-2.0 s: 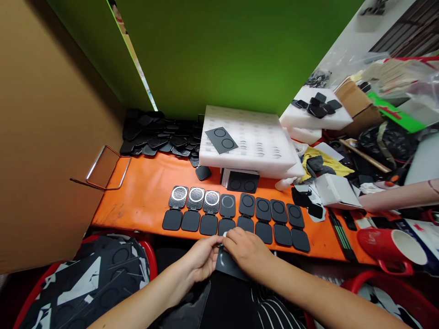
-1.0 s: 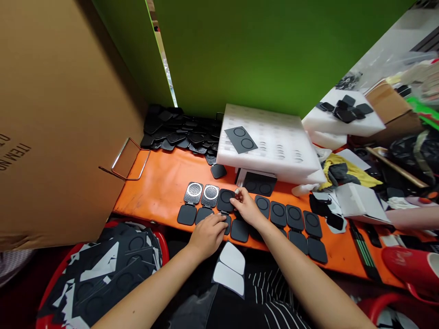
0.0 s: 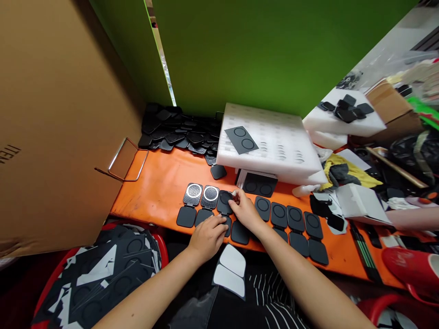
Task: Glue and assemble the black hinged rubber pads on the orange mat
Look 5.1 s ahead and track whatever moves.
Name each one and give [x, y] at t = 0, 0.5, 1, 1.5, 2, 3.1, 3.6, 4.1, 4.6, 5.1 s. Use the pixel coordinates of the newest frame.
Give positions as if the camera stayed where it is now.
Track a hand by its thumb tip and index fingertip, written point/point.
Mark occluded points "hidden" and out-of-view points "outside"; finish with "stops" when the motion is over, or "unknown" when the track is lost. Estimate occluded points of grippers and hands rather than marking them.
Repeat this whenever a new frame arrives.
black ring-embossed cover: [248, 144] [248, 144] [248, 144] [248, 144] [245, 144] [243, 201] [241, 199] [247, 202] [245, 203] [243, 207]
black ring-embossed cover: [237, 134] [237, 134] [237, 134] [237, 134] [236, 135] [219, 197] [217, 196] [222, 201] [220, 201] [218, 202]
left hand: [224, 230]/[229, 229] [224, 230]/[229, 229] [224, 229]/[228, 229] [224, 229]/[228, 229] [228, 267]/[233, 264] [233, 212]/[233, 204] [233, 212]/[229, 208] [211, 198]/[223, 194] [210, 190]/[224, 198] [234, 205]/[226, 201]
right hand: [230, 200]/[232, 197] [231, 201]/[230, 197] [231, 201]/[228, 197] [232, 192]/[235, 192] [237, 151]/[249, 136] [251, 183]/[242, 190] [244, 206]/[246, 190] [254, 199]/[248, 194] [253, 199]/[247, 195] [245, 207]/[244, 201]

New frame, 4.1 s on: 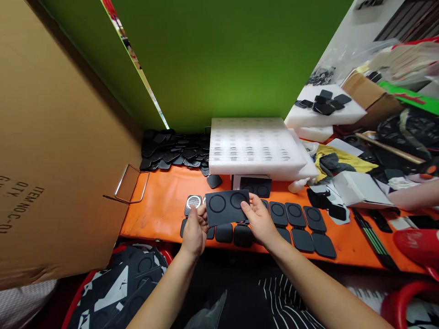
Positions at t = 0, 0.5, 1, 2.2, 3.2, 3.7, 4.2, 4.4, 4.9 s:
black ring-embossed cover: [238, 205] [237, 206] [237, 210] [233, 213] [209, 205] stops
black ring-embossed cover: [217, 207] [216, 208] [215, 210] [213, 209] [216, 244] [220, 243] stops
white backing paper: hidden hidden hidden [229, 215] [233, 244] [229, 251] stops
left hand: [202, 205]/[216, 201] [201, 198]/[217, 205] [226, 209]/[221, 207] [217, 214]/[215, 212] [214, 251]/[220, 248] stops
right hand: [242, 201]/[239, 198] [242, 201]/[238, 198] [236, 210]/[237, 204] [242, 211]/[237, 215] [214, 208]/[220, 210] [211, 207]/[217, 209] stops

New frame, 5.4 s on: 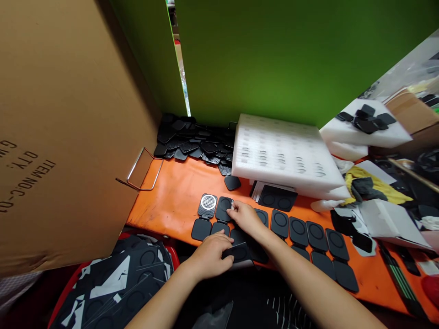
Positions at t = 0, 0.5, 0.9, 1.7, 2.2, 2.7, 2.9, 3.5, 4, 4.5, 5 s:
black hinged pad: [204, 218] [204, 218] [204, 218] [204, 218] [204, 218] [204, 218] [204, 218] [206, 217] [257, 242] [277, 257] [278, 257]
black ring-embossed cover: [235, 251] [235, 241] [240, 237] [246, 269] [258, 278] [272, 278] [317, 240] [348, 228] [294, 228] [284, 234] [283, 234]
white backing paper: [243, 264] [249, 252] [258, 250] [267, 276] [272, 292] [249, 272] [244, 279] hidden hidden hidden hidden
left hand: [231, 259]/[234, 263] [235, 245]/[236, 249] [236, 234]/[244, 236] [246, 279]/[254, 265] [259, 286]/[267, 277] [252, 288]/[254, 285] [240, 293]/[241, 291] [209, 220]/[195, 208] [264, 258]/[259, 235] [286, 275]/[277, 240] [287, 275]/[279, 242]
right hand: [229, 211]/[232, 215] [239, 206]/[240, 211] [254, 231]/[250, 227] [241, 262]/[240, 267] [255, 269]/[257, 266] [284, 262]/[281, 269] [333, 248]/[325, 243] [353, 241]/[367, 234] [305, 235]/[304, 218] [293, 242]/[292, 225] [291, 241]/[289, 225]

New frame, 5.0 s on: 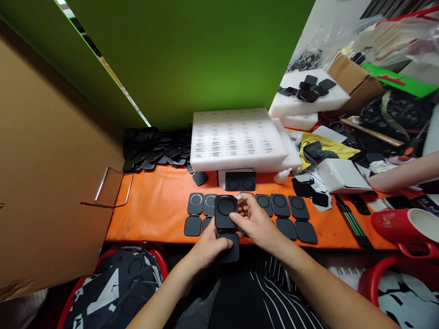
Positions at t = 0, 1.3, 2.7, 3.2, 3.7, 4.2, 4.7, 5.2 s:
black hinged pad: [227, 231] [230, 230] hidden hidden hidden [254, 262] [272, 247] [272, 245]

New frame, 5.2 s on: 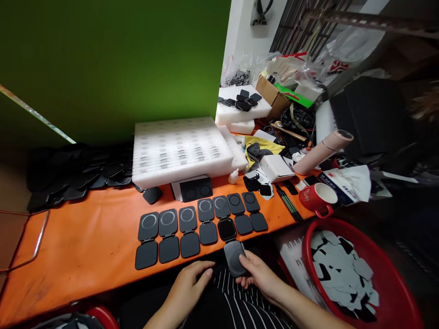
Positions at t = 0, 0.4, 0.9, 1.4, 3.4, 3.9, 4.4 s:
black hinged pad: [232, 245] [216, 252] [209, 256] [212, 256] [207, 234] [206, 231] [206, 236]
black hinged pad: [223, 214] [207, 223] [196, 229] [201, 224] [192, 218] [190, 214] [188, 219]
black hinged pad: [239, 214] [239, 214] [239, 214] [239, 214] [211, 209] [209, 206] [205, 210]
black hinged pad: [254, 211] [254, 211] [254, 210] [268, 227] [216, 240] [216, 236] [214, 241]
left hand: [213, 270]/[217, 263] [215, 242]/[214, 230] [206, 247]/[204, 236] [210, 244]/[209, 234] [211, 236]/[199, 223] [208, 233]/[199, 223] [200, 229]/[197, 228]
right hand: [238, 252]/[234, 262] [248, 249]/[248, 256] [247, 202]/[250, 197] [287, 233]/[278, 227] unknown

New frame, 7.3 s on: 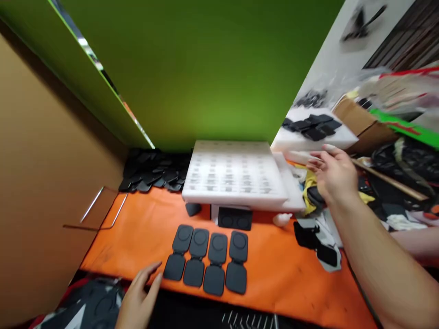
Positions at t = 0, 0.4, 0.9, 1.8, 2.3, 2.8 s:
black hinged pad: [178, 253] [178, 253] [168, 257] [201, 263] [215, 263] [204, 261]
black hinged pad: [237, 262] [237, 262] [237, 262] outside [224, 315] [211, 307]
black ring-embossed cover: [182, 239] [182, 239] [172, 239] [200, 241] [214, 241] [203, 242]
left hand: [161, 279]/[160, 269] [176, 277]/[169, 256] [165, 271]/[169, 261] [203, 277]/[204, 259] [203, 262]/[220, 263] [193, 261]/[214, 269]
right hand: [315, 159]/[316, 156] [229, 315]/[225, 269] [235, 314]/[228, 269] outside/[234, 321] outside/[217, 321] outside

